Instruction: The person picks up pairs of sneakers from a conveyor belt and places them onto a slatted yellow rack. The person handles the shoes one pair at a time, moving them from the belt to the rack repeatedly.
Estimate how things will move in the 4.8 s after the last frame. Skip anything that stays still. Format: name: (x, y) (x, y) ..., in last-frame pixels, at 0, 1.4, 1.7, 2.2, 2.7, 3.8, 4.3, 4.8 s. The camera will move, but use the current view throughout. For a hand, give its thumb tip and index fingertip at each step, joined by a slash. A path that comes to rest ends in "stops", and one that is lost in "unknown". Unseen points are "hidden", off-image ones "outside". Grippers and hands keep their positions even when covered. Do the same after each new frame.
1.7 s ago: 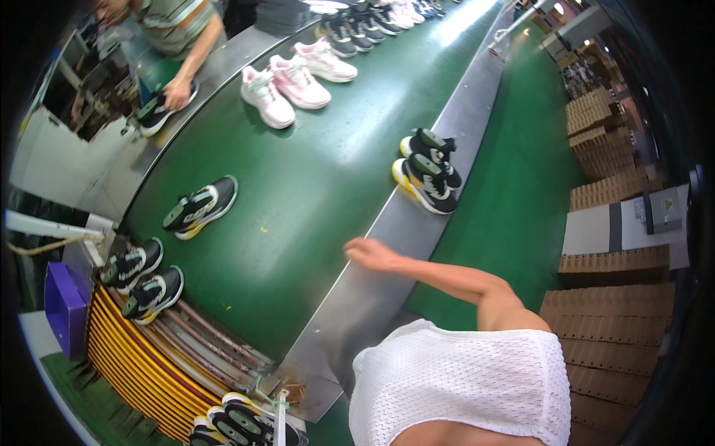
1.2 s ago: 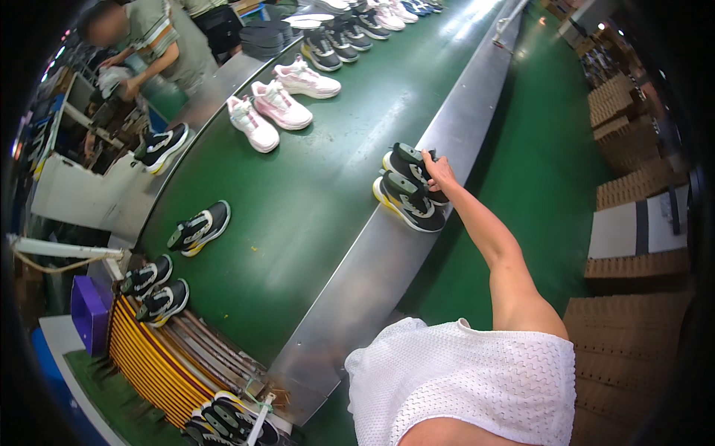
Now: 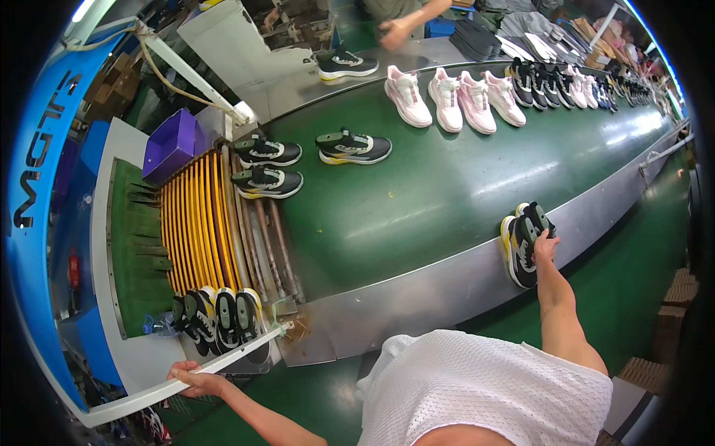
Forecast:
pair of black sneakers with yellow heels: (525, 242) (409, 300) stops
left hand: (171, 369)/(181, 368) (179, 354)/(185, 356) (182, 365)/(181, 360) (186, 360)/(185, 358) (195, 362)/(195, 364) (185, 362)/(189, 362) stops
right hand: (547, 228)/(551, 240) (427, 294)/(437, 280) (417, 294)/(431, 278) (420, 295)/(435, 281) (425, 288)/(441, 273) (418, 288)/(436, 275) stops

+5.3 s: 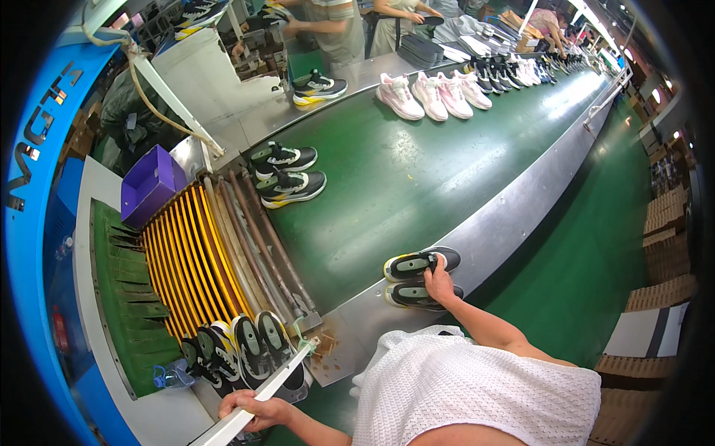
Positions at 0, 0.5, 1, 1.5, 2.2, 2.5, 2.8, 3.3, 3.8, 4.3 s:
pair of black sneakers with yellow heels: (421, 279) (422, 278) (422, 276) (409, 273) (228, 217) (237, 209) (247, 200) stops
left hand: (234, 398)/(237, 400) (234, 400)/(233, 399) (234, 399)/(233, 398) (242, 402)/(239, 403) (250, 422)/(249, 426) (255, 426)/(246, 430) (249, 414)/(241, 414) (265, 364)/(244, 365) (304, 424)/(294, 421) (273, 403)/(255, 392)
right hand: (427, 269)/(437, 254) (424, 271)/(437, 255) (423, 270)/(436, 253) (415, 259)/(417, 242) (224, 202)/(229, 190) (228, 196)/(237, 190) (260, 228)/(261, 216) (318, 314)/(315, 308) (320, 364)/(320, 356) (267, 365)/(257, 349)

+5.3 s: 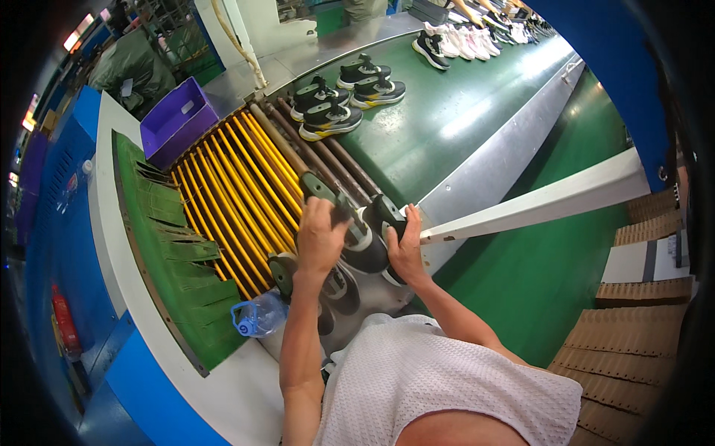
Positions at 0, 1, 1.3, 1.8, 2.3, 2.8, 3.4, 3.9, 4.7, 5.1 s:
black sneaker with white sole: (344, 225) (248, 192) (243, 194) (243, 194) (243, 194) (243, 194) (243, 180) (265, 163) stops
black sneaker with white sole: (388, 229) (372, 236) (376, 238) (375, 238) (255, 134) (214, 169) (236, 150) stops
black sneaker with green insole: (340, 289) (340, 289) (340, 289) (340, 289) (340, 289) (340, 289) (340, 289) (340, 289) (323, 265) (352, 244)
left hand: (348, 220)/(332, 212) (236, 191)/(220, 196) (280, 207)/(262, 199) (343, 283)/(333, 273) (339, 325)/(333, 319) (327, 330)/(320, 323) (321, 346)/(311, 342) (322, 322)/(288, 313) (288, 298)/(269, 287) (292, 292)/(274, 286)
right hand: (394, 229)/(410, 207) (377, 247)/(385, 216) (378, 240)/(408, 214) (386, 223)/(391, 211) (259, 131)/(255, 116) (212, 175)/(213, 151) (244, 195)/(238, 171) (304, 209)/(308, 194) (314, 271)/(315, 240) (348, 265)/(346, 227)

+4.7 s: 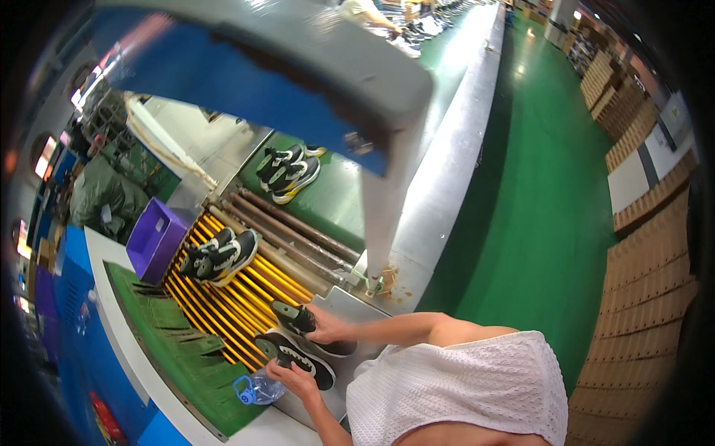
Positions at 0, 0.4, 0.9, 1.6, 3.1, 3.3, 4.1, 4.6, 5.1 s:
black sneaker with green insole: (295, 359) (297, 352) (310, 340) stops
black sneaker with green insole: (309, 327) (327, 300) (329, 306) (328, 305) (332, 303) (332, 305) (327, 305) stops
left hand: (292, 365)/(271, 359) (293, 358)/(275, 357) (319, 342)/(298, 342) (317, 343)/(296, 344) (319, 336)/(301, 337) (319, 336)/(300, 336) (318, 341)/(298, 342) stops
right hand: (306, 335)/(298, 308) (334, 319)/(320, 287) (341, 314)/(329, 286) (336, 317)/(327, 288) (343, 311)/(330, 285) (343, 311)/(328, 287) (337, 318)/(327, 291) stops

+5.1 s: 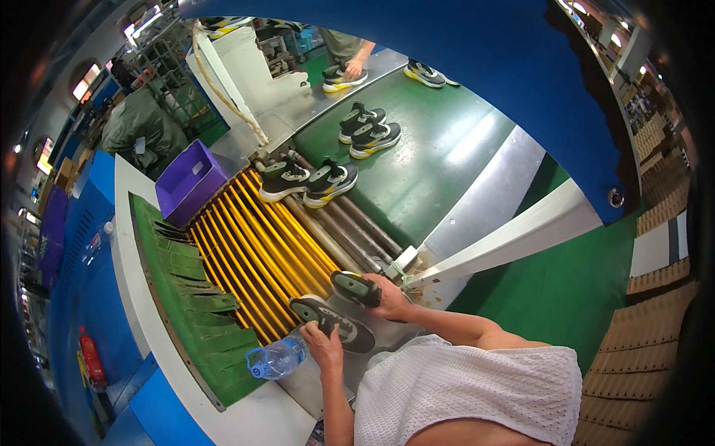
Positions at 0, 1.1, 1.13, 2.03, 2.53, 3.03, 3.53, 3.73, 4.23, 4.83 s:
black sneaker with green insole: (333, 323) (333, 324) (333, 324) (332, 324) (333, 324) (330, 315) (266, 250) (251, 247) stops
black sneaker with green insole: (361, 291) (360, 290) (361, 290) (362, 290) (362, 289) (352, 276) (238, 205) (229, 225) stops
left hand: (337, 326)/(318, 325) (338, 327)/(319, 325) (338, 327)/(319, 325) (338, 327)/(319, 325) (338, 327)/(319, 325) (333, 311)/(314, 310) (265, 249)/(254, 254) (256, 245)/(243, 250) (299, 234)/(270, 226) (378, 328)/(364, 317)
right hand: (365, 309)/(362, 277) (365, 308)/(362, 277) (365, 308)/(362, 277) (366, 308)/(363, 277) (366, 308)/(363, 278) (350, 286)/(355, 264) (255, 218)/(247, 196) (245, 232)/(233, 213) (279, 222)/(279, 214) (377, 318)/(372, 315)

